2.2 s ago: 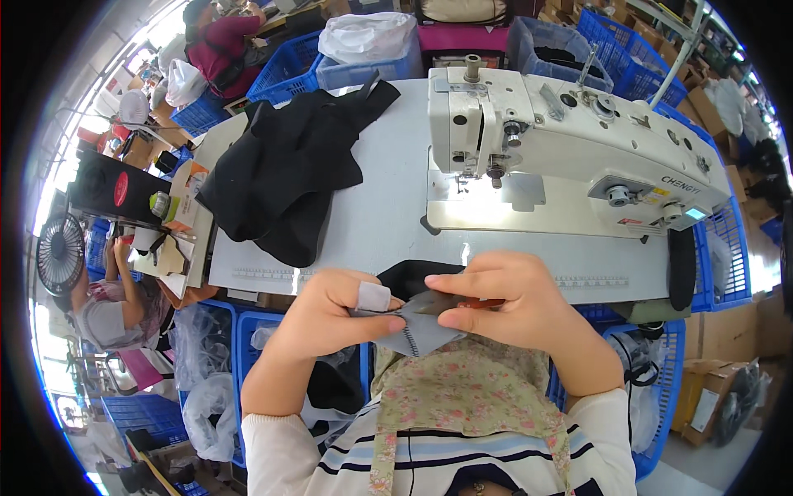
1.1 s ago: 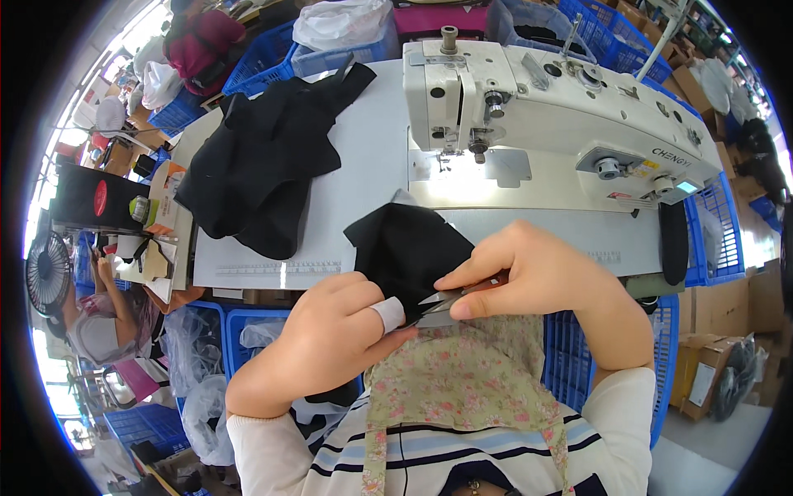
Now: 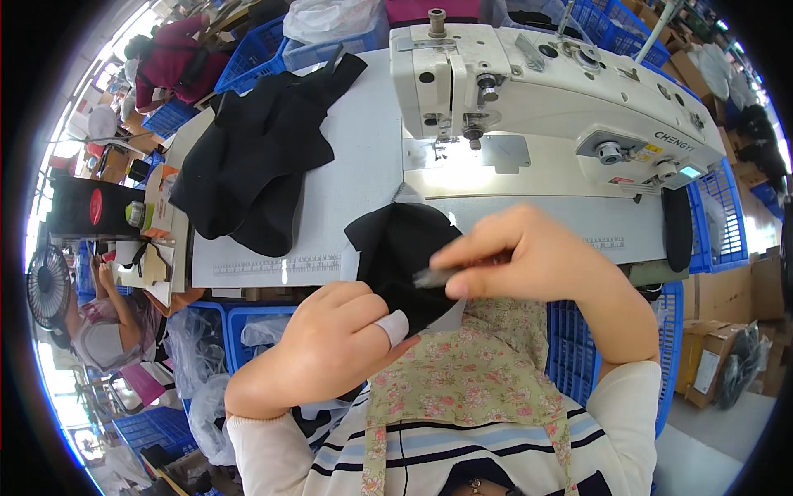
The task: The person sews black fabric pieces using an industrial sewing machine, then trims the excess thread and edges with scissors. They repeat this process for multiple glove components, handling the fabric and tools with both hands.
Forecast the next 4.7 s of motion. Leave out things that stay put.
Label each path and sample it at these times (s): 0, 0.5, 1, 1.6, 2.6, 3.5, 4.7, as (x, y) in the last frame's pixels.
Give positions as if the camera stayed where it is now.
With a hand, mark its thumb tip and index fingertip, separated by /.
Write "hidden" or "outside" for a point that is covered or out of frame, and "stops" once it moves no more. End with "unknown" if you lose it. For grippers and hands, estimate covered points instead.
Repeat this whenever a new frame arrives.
gray and black stitched fabric bootie: (401, 258) (422, 269) (423, 279) (384, 280) (428, 296) (420, 298) (423, 300)
orange thread snips: (456, 270) (501, 203) (506, 227) (482, 261) (519, 284) (481, 305) (529, 268)
left hand: (404, 346)/(398, 329) (375, 357)/(377, 365) (380, 361)/(372, 363) (300, 267)/(340, 244) (368, 299)/(399, 263) (396, 306)/(420, 270) (361, 295)/(404, 264)
right hand: (459, 291)/(446, 262) (505, 207)/(482, 212) (502, 245)/(494, 226) (450, 303)/(454, 245) (500, 289)/(512, 275) (463, 327)/(476, 293) (529, 276)/(518, 252)

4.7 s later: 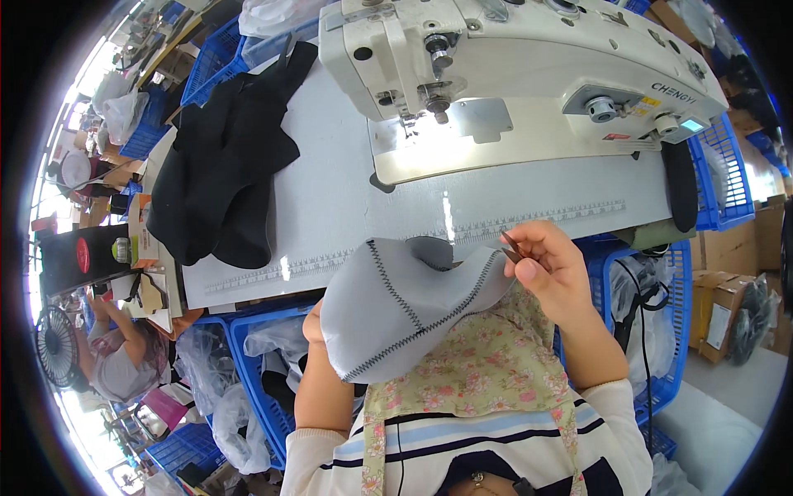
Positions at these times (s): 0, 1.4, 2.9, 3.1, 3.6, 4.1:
gray and black stitched fabric bootie: (403, 304) (386, 257) (370, 215) stops
orange thread snips: (518, 253) (539, 209) (433, 328) (429, 326) (420, 331) (435, 327)
left hand: (339, 305)/(378, 265) (286, 273)/(317, 236) (304, 247)/(336, 217) stops
right hand: (519, 265)/(505, 234) (509, 228)/(499, 204) (414, 350)/(422, 317) (415, 352)/(418, 316) (414, 344)/(415, 321) (420, 350)/(422, 318)

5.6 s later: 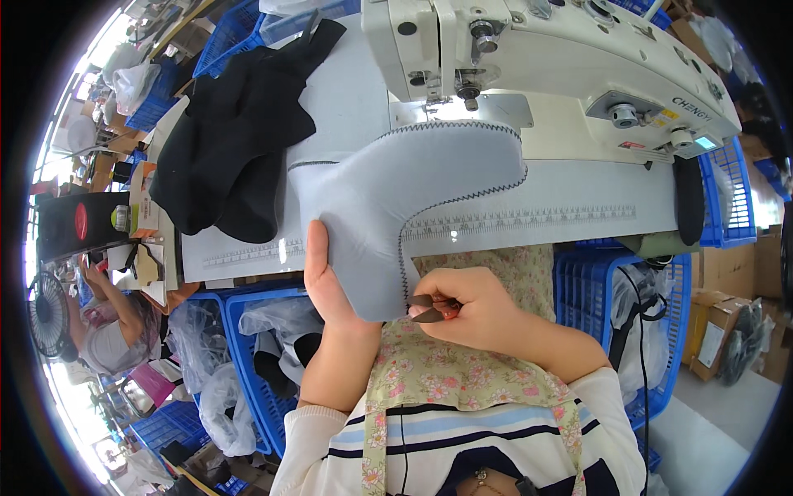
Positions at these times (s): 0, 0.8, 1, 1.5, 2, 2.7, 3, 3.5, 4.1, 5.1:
gray and black stitched fabric bootie: (390, 201) (290, 399) hidden hidden hidden hidden hidden hidden hidden hidden
orange thread snips: (436, 309) (515, 280) (500, 261) (613, 176) (624, 176) stops
large black fabric upper piece: (229, 136) (229, 136) (229, 136) (163, 163) (189, 251) (339, 217) (341, 211) (348, 233) (380, 232) (388, 231)
black fabric sole piece: (689, 201) (689, 201) (689, 201) (689, 201) (689, 183) (571, 190) (533, 171) (536, 177) (539, 171) (532, 155)
left hand: (309, 228)/(348, 195) (245, 363)/(238, 365) (240, 229)/(236, 205) (134, 186)/(122, 178) (173, 221)/(179, 207) (357, 253)/(372, 198) (390, 253)/(407, 202) (404, 251)/(398, 207) (426, 189)/(433, 142) (429, 184)/(435, 142)
right hand: (422, 327)/(424, 306) (499, 306)/(501, 290) (483, 283)/(477, 262) (617, 184)/(621, 168) (686, 194)/(688, 195) (596, 222)/(591, 205) (549, 224)/(544, 199) (510, 196)/(510, 182) (481, 164)/(477, 146) (464, 160)/(456, 145)

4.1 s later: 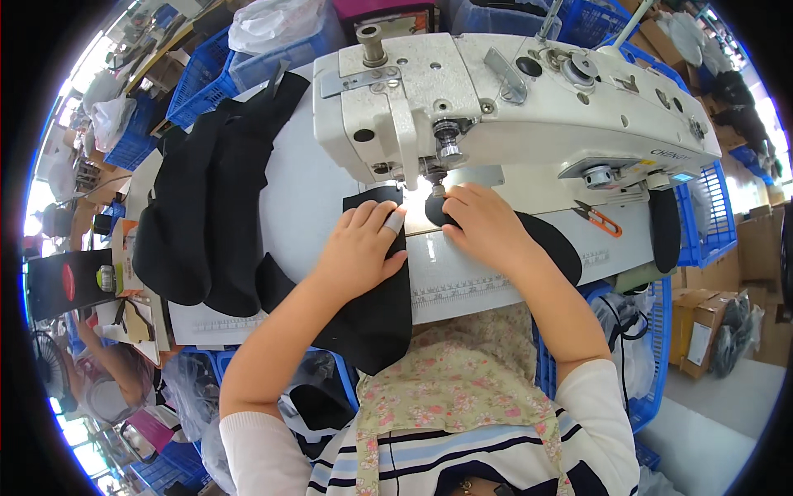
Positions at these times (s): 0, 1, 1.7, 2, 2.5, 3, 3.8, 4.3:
large black fabric upper piece: (359, 304) (363, 286) (370, 281) stops
black fabric sole piece: (511, 232) (503, 215) (501, 205) (503, 201) stops
left hand: (400, 256)/(404, 210) (402, 251)/(406, 209) (402, 238)/(395, 214) (403, 235)/(394, 211) (403, 233)/(397, 205) (403, 235)/(393, 216) (403, 234)/(392, 216) (405, 235)/(392, 227)
right hand: (452, 227)/(448, 209) (436, 224)/(427, 210) (439, 213)/(433, 204) (438, 212)/(432, 201) (438, 213)/(432, 204) (438, 213)/(433, 205) (436, 213)/(430, 204) (586, 215)/(616, 196)

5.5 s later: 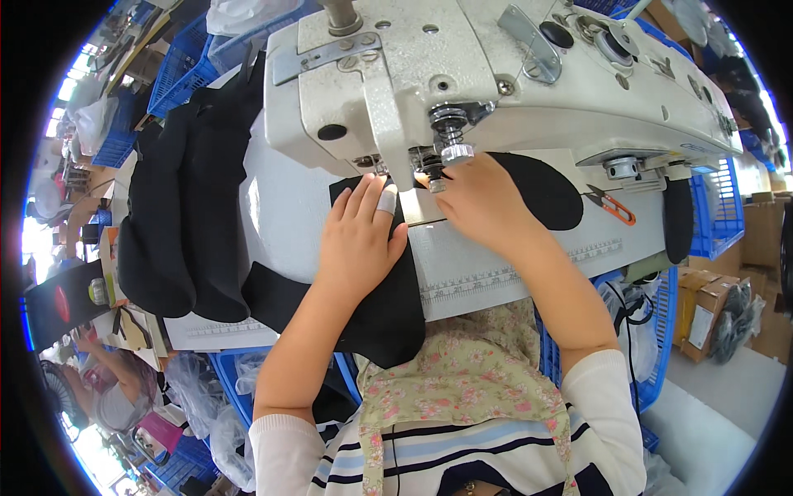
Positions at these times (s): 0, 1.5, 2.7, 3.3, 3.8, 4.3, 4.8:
large black fabric upper piece: (369, 305) (339, 276) (327, 250) (324, 238) (320, 228) stops
black fabric sole piece: (513, 184) (445, 255) (432, 242) (428, 233) (424, 218) (426, 211) (428, 208)
left hand: (399, 226)/(388, 195) (404, 234)/(389, 200) (390, 217)/(387, 191) (385, 225)/(388, 196) (379, 215)/(382, 187) (389, 240)/(384, 192) (393, 244)/(385, 193)
right hand: (449, 197)/(440, 185) (430, 219)/(422, 204) (422, 211)/(409, 192) (418, 230)/(415, 203) (419, 216)/(415, 197) (415, 233)/(416, 199) (422, 227)/(417, 192)

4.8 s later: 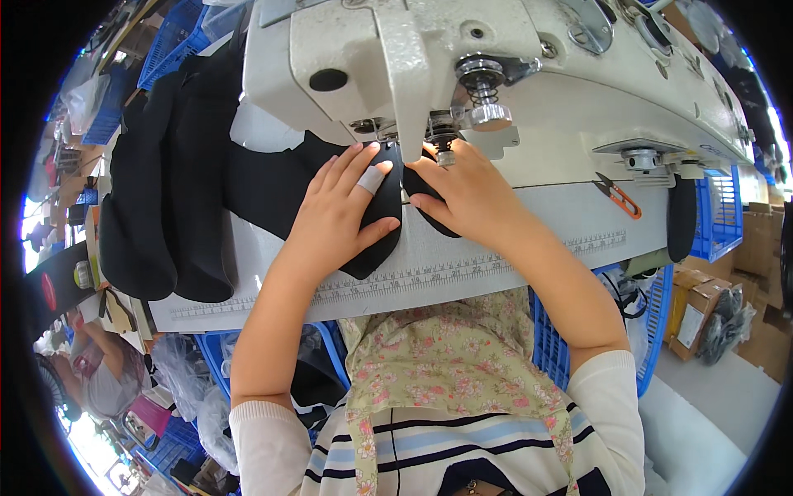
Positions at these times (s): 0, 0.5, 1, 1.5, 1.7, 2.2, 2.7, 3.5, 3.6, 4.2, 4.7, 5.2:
large black fabric upper piece: (310, 196) (305, 185) (301, 172) (302, 170) (297, 168) (294, 161) (290, 155) (287, 147) stops
black fabric sole piece: (429, 184) (429, 171) (430, 158) (435, 161) (432, 167) (428, 162) (426, 155) (425, 149) (425, 147) hidden hidden hidden
left hand: (389, 219)/(383, 165) (385, 208)/(381, 160) (378, 192)/(365, 160) (368, 223)/(377, 183) (346, 222)/(358, 208) (367, 215)/(367, 215) (371, 193)/(372, 185) (374, 182)/(379, 173) (375, 182)/(379, 174) (383, 180)/(380, 176) (371, 184)/(372, 173) (381, 185)/(380, 179)
right hand: (421, 203)/(418, 165) (423, 186)/(426, 155) (419, 169)/(441, 154) (454, 189)/(447, 169) (463, 184)/(456, 174) (456, 183)/(455, 178) (442, 169)/(443, 165) (434, 158)/(438, 157) (434, 158)/(437, 157) (415, 160)/(410, 154) (445, 162)/(442, 155) (425, 167)/(416, 157)

